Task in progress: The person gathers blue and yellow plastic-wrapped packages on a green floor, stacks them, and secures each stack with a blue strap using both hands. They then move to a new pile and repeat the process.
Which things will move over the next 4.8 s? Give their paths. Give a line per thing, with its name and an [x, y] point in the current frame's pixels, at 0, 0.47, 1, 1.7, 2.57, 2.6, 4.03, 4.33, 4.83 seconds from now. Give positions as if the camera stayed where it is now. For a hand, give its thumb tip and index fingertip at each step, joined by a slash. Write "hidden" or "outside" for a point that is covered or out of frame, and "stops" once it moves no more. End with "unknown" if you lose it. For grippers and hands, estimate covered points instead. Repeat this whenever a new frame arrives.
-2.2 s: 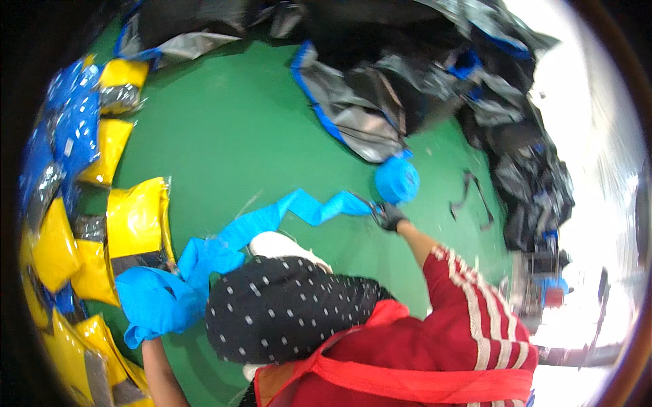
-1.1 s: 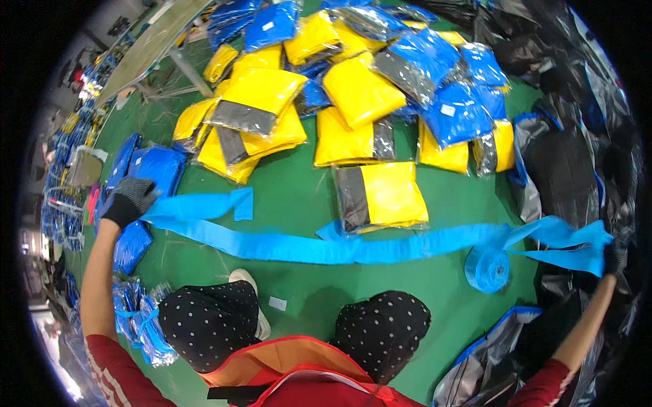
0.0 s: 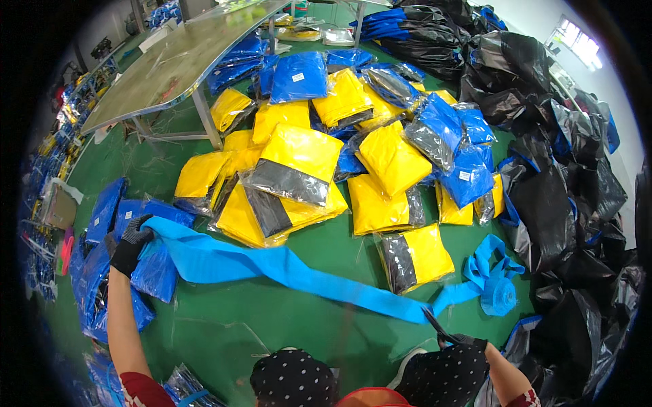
blue strap: [301, 277] [239, 255] [339, 312] [374, 334] stops
black scissors: [440, 331] [349, 269] [406, 253] [456, 236] [460, 241] stops
yellow and grey wrapped package: [415, 258] [415, 258] [415, 258] [415, 258] [412, 257] [414, 258] [345, 287] [334, 254] [334, 254]
yellow and grey wrapped package: [385, 206] [385, 206] [385, 206] [385, 206] [385, 206] [385, 206] [382, 215] [362, 297] [344, 290]
left hand: [159, 232]/[161, 217] [63, 231]/[70, 189] [139, 285]/[138, 268] [330, 291]/[332, 278] [279, 324]/[274, 317] [297, 326]/[292, 321] [349, 297]/[335, 281] [303, 299]/[313, 293] [290, 303]/[295, 305]
right hand: [445, 340]/[440, 340] [346, 292]/[350, 270] [539, 280]/[541, 271] [463, 246]/[467, 237] [430, 268]/[424, 269] [431, 271]/[426, 270] [416, 240]/[417, 227] [389, 270]/[377, 255] [358, 300]/[372, 272]

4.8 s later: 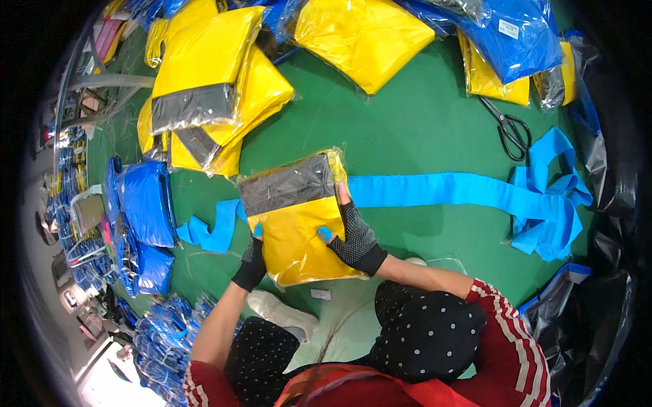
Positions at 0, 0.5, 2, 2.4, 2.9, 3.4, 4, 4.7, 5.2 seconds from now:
yellow and grey wrapped package: [301, 219] [305, 221] [296, 178] [296, 178] [296, 178] [296, 178] [296, 178] [296, 178] hidden
yellow and grey wrapped package: [204, 71] [204, 71] [236, 108] [216, 132] [256, 148] [295, 229] [314, 222] [305, 207] [305, 207]
yellow and grey wrapped package: [362, 39] [362, 39] [362, 39] [362, 39] [362, 39] [362, 39] [362, 39] [362, 39] [365, 85]
left hand: [262, 227]/[275, 223] [282, 234]/[271, 227] [241, 144]/[255, 133] [193, 176]/[216, 158] [204, 177]/[217, 166] [263, 239]/[272, 232] [291, 261]/[289, 252] [256, 227]/[253, 217] [231, 100]/[258, 90]
right hand: [324, 229]/[345, 185] [329, 229]/[344, 186] [205, 92]/[201, 77] [201, 103]/[218, 80] [273, 126]/[302, 100] [323, 235]/[354, 220] [346, 229]/[364, 216] [364, 125]/[379, 105] [371, 37]/[369, 35]

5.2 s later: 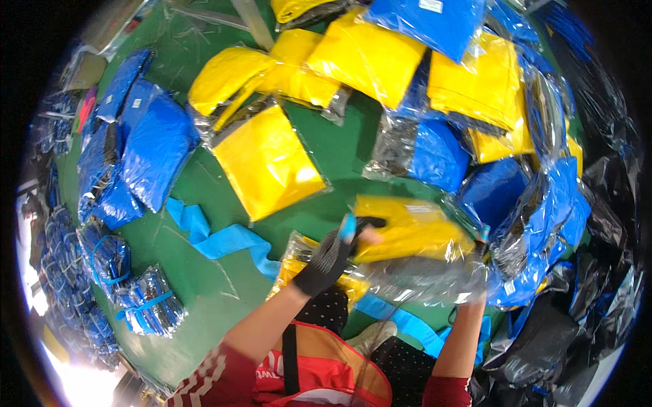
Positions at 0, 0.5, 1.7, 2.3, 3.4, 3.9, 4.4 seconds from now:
yellow and grey wrapped package: [418, 247] [255, 157] [300, 290] [289, 286] hidden hidden hidden
left hand: [360, 234]/[375, 228] [223, 172]/[231, 168] [242, 297]/[243, 277] [259, 301]/[256, 292] [300, 204]/[314, 211] [300, 228]/[303, 216] [261, 173]/[253, 168]
right hand: [454, 240]/[453, 226] [273, 140]/[295, 117] [345, 336]/[358, 294] [313, 326]/[330, 302] [304, 253]/[306, 208] [295, 270]/[310, 202] [315, 181]/[327, 157]

